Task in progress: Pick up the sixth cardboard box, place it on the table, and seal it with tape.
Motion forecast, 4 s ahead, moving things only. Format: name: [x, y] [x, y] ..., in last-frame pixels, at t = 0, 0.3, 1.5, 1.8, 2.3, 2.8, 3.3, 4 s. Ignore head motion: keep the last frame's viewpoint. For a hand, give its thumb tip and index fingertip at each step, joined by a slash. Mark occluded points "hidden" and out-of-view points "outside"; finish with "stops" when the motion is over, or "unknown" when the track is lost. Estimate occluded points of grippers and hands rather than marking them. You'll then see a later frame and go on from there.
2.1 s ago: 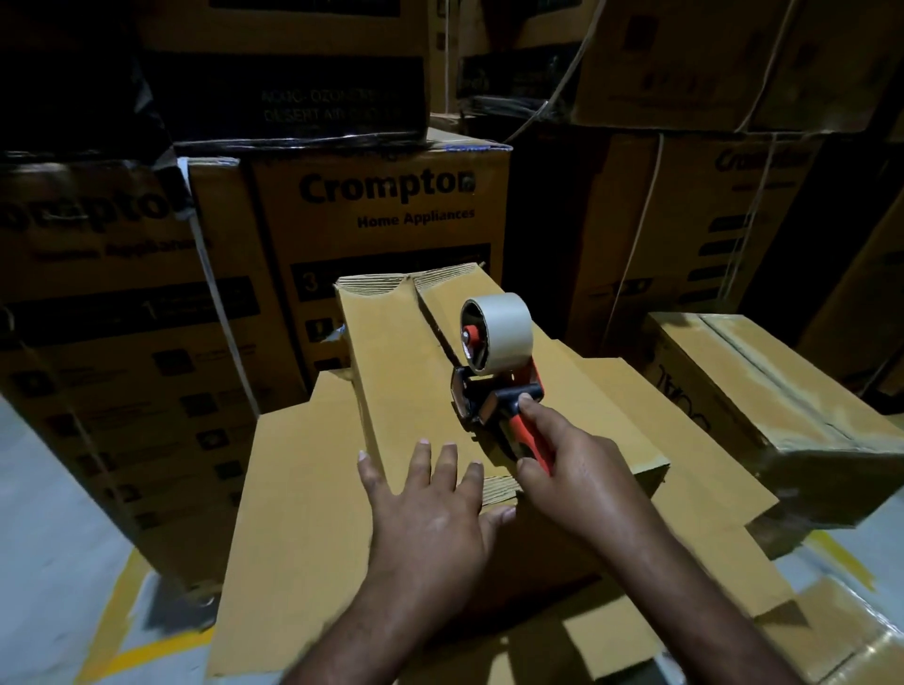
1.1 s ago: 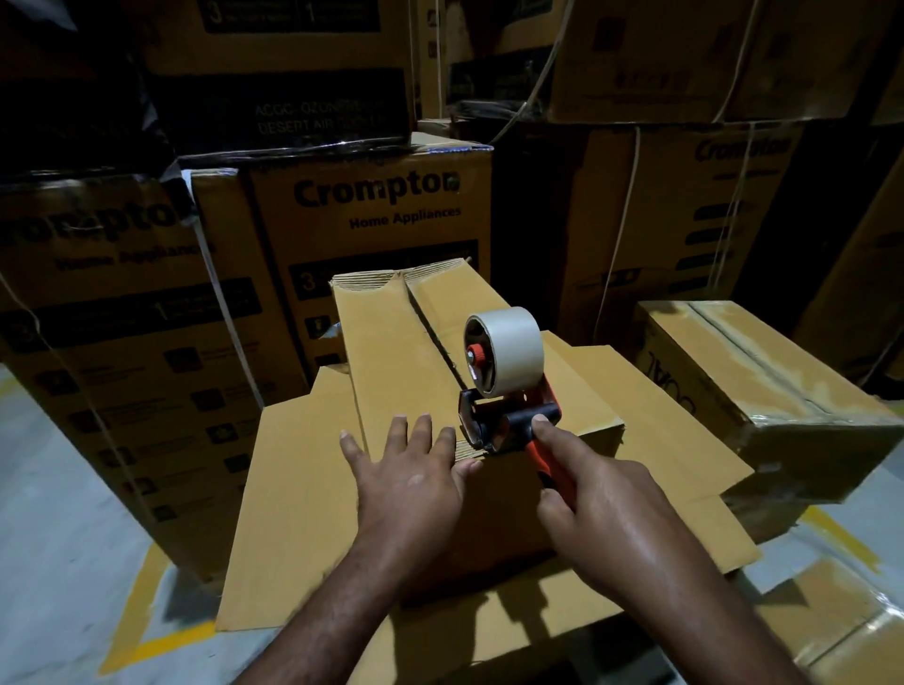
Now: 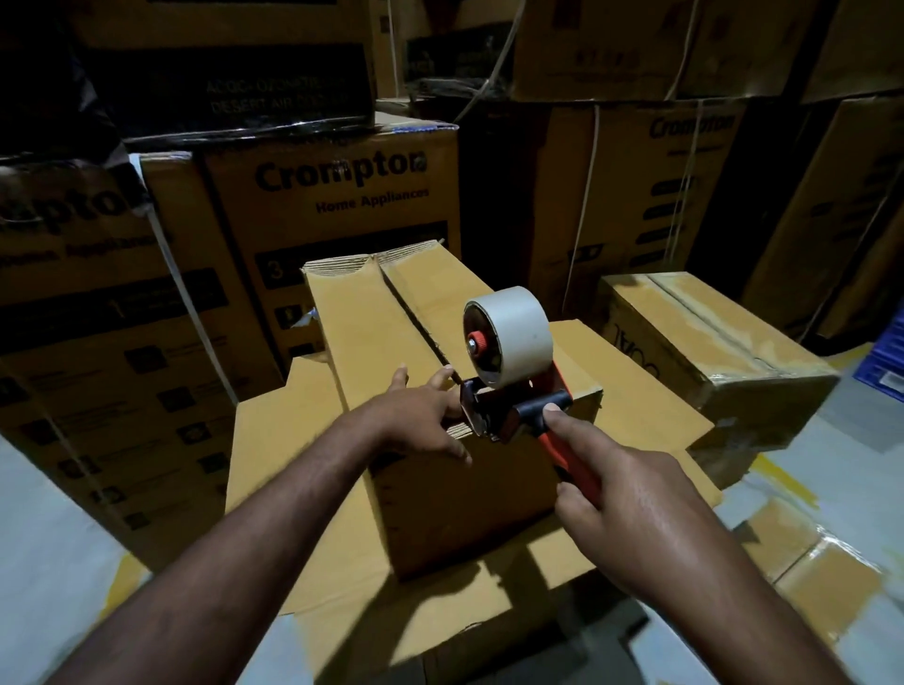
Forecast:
red and black tape dispenser with tape roll: [514, 388] [519, 398] [487, 454] [492, 459] [514, 496] [519, 499] [593, 425] [410, 358]
plain brown cardboard box with scuffed flap ends: [441, 395] [437, 393] [435, 387] [433, 388] [436, 390] [438, 388] [438, 385] [423, 374]
left hand: [472, 457]/[482, 412] [472, 449]/[485, 409] [444, 432]/[483, 381] [444, 433]/[496, 402] [441, 425]/[491, 400] [474, 421]/[479, 424] [462, 430]/[467, 417] [339, 384]/[354, 365]
right hand: [549, 471]/[543, 383] [556, 481]/[550, 389] [497, 560]/[507, 467] [491, 570]/[509, 482] [513, 629]/[529, 532] [504, 581]/[536, 523] [568, 522]/[620, 451] [436, 455]/[442, 377]

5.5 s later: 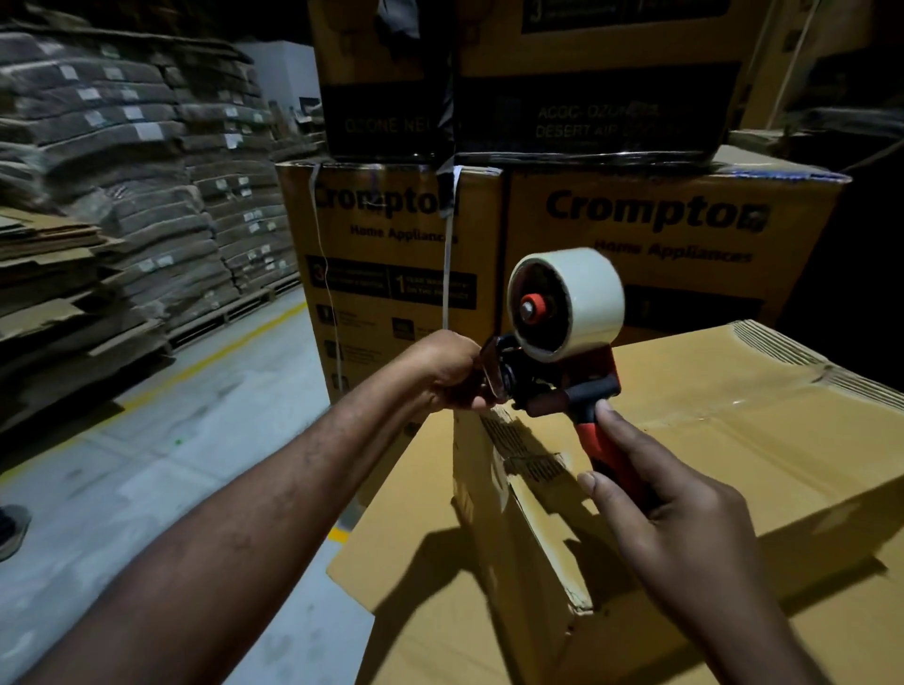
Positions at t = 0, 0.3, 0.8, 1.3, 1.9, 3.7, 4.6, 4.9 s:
red and black tape dispenser with tape roll: [562, 364] [538, 393] [523, 401] [522, 404] [519, 408] [596, 615] outside outside
plain brown cardboard box with scuffed flap ends: [678, 487] [678, 487] [678, 487] [657, 489] [668, 495] [677, 503] [694, 519] [699, 520]
left hand: [485, 363]/[499, 373] [470, 352]/[466, 364] [445, 360]/[441, 366] [463, 374]/[436, 377] [483, 386]/[473, 392] [533, 446]/[527, 391] [559, 507]/[573, 460] [605, 544]/[591, 465]
right hand: [581, 493]/[602, 403] [555, 507]/[573, 425] [543, 521]/[560, 432] [543, 513]/[556, 429] [534, 512]/[548, 422] outside outside outside

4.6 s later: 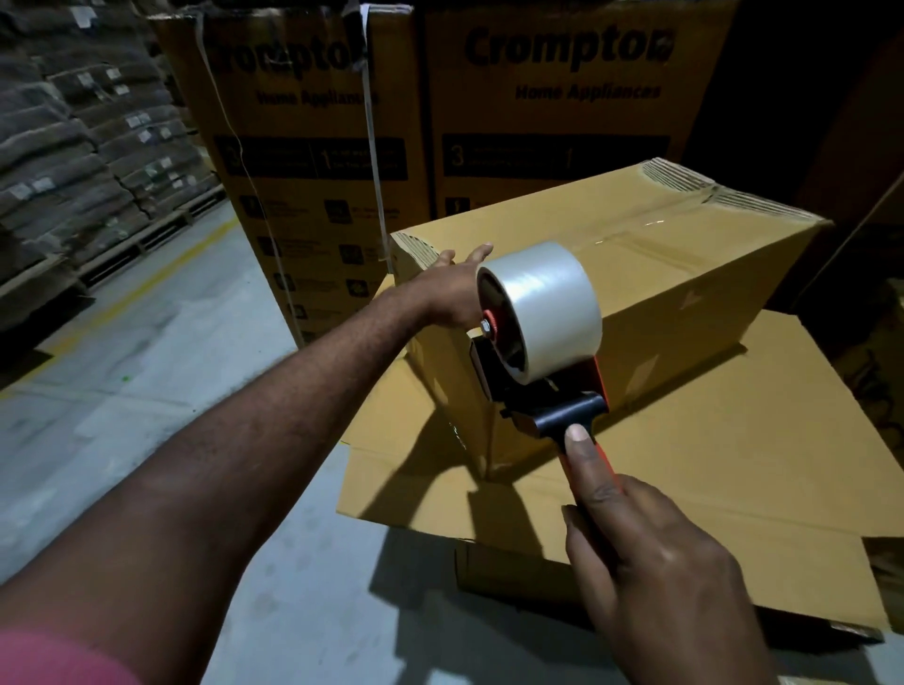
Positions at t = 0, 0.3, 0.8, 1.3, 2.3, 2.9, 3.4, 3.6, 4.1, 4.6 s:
red and black tape dispenser with tape roll: [542, 374] [557, 387] [471, 316] [480, 355] [474, 381] [494, 424] [573, 245] [548, 196] [495, 149] [510, 155]
plain brown cardboard box with scuffed flap ends: [593, 297] [600, 300] [583, 288] [572, 295] [561, 277] [553, 271] [567, 302] [582, 292] [611, 267] [586, 244]
left hand: [487, 302]/[498, 269] [525, 323]/[513, 271] [478, 257]/[475, 266] [473, 308]/[471, 303] [474, 333]/[500, 271] [462, 345]/[502, 270] [424, 335]/[447, 262] [452, 272]/[424, 240] [436, 241]/[414, 229] [400, 186]/[394, 199]
right hand: [568, 539]/[586, 418] [570, 563]/[586, 442] [466, 437]/[489, 356] [473, 483]/[494, 403] [447, 482]/[474, 421] [459, 484]/[495, 440] [507, 370]/[557, 304] [498, 311]/[540, 250] [488, 240]/[504, 185] [495, 241]/[512, 192]

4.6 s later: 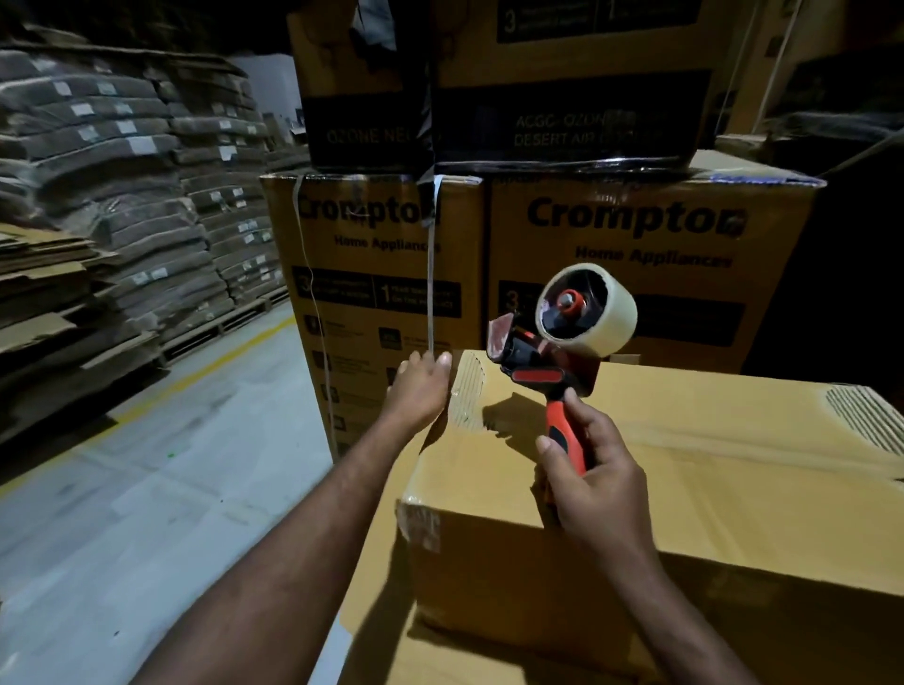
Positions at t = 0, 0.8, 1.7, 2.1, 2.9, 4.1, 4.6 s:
red and black tape dispenser with tape roll: [568, 354] [560, 355] [554, 360] [531, 348] [496, 346] [805, 413] outside
plain brown cardboard box with scuffed flap ends: [664, 508] [663, 527] [650, 526] [640, 518] [618, 511] [552, 515] [656, 497]
left hand: [447, 352]/[441, 356] [462, 347]/[452, 334] [463, 396]/[468, 422] [436, 450]/[452, 450] [386, 429]/[404, 404] [351, 450]/[351, 413] [873, 392]/outside
right hand: [546, 447]/[568, 393] [540, 456]/[560, 398] [539, 457]/[564, 402] [515, 445]/[538, 391] [481, 428]/[506, 379] [748, 541]/[805, 479] outside

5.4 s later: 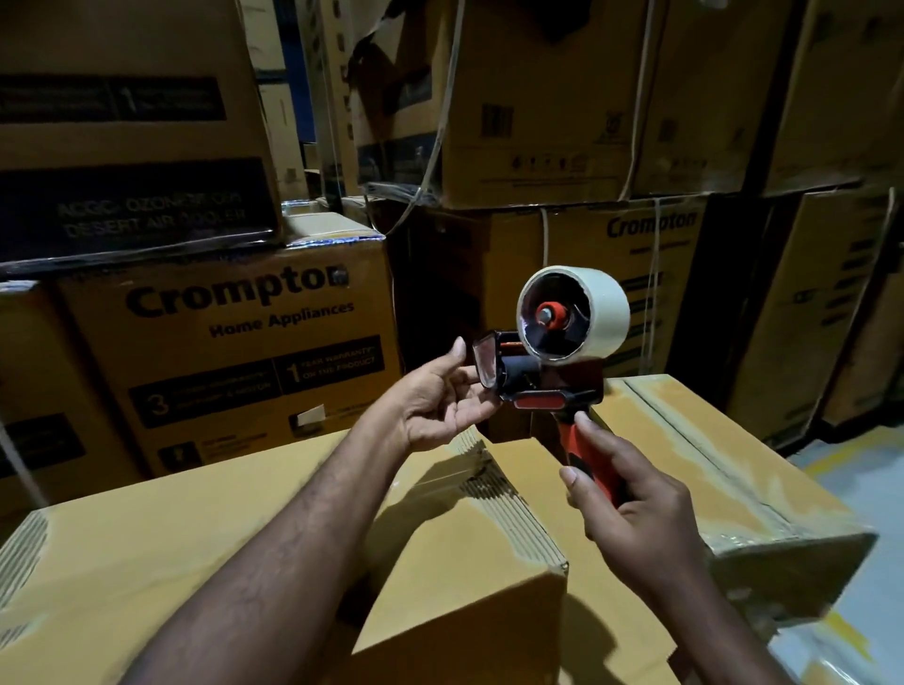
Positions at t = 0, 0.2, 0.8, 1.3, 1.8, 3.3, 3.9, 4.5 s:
red and black tape dispenser with tape roll: [557, 366] [547, 367] [510, 374] [488, 364] [494, 387] [488, 387] [533, 433] [534, 441]
plain brown cardboard box with scuffed flap ends: [297, 572] [297, 572] [297, 572] [297, 572] [318, 523] [325, 542] stops
left hand: [479, 348]/[506, 375] [475, 334]/[510, 383] [465, 395]/[471, 393] [452, 385]/[455, 388] [468, 385]/[464, 389] [461, 399]/[451, 417] [470, 397]/[453, 420] [509, 427]/[492, 403]
right hand: [567, 481]/[585, 418] [558, 481]/[569, 416] [531, 481]/[536, 420] [511, 453]/[516, 391] [512, 458]/[532, 399] [511, 446]/[519, 390] [567, 508]/[572, 436] [571, 514]/[574, 437]

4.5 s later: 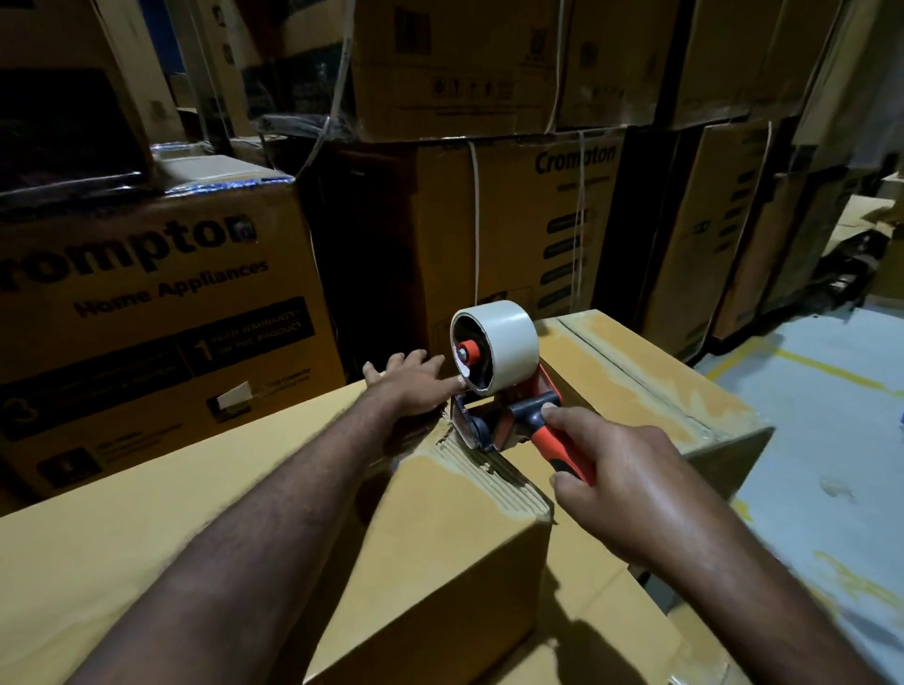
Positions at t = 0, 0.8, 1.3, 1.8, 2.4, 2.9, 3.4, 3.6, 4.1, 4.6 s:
red and black tape dispenser with tape roll: [503, 393] [563, 456] [620, 488] [675, 555] [675, 588] [660, 609] [626, 576] [634, 599] [623, 601] [606, 583]
plain brown cardboard box with scuffed flap ends: [282, 544] [291, 567] [299, 602] [317, 624] [331, 644] [321, 652] [305, 646] [302, 642] [295, 644] [247, 660]
left hand: [462, 380]/[440, 358] [507, 396]/[495, 357] [510, 442]/[503, 409] [525, 435]/[520, 393] [582, 484]/[563, 432] [584, 492]/[571, 435] [585, 487]/[564, 443] [595, 476]/[565, 451] [569, 510]/[547, 443] [518, 495]/[520, 466]
right hand: [550, 463]/[544, 383] [626, 575]/[614, 472] [678, 621]/[672, 523] outside/[732, 601] outside/[733, 659] outside/[725, 678] outside/[666, 639] outside/[675, 660] outside/[655, 645] outside/[647, 617]

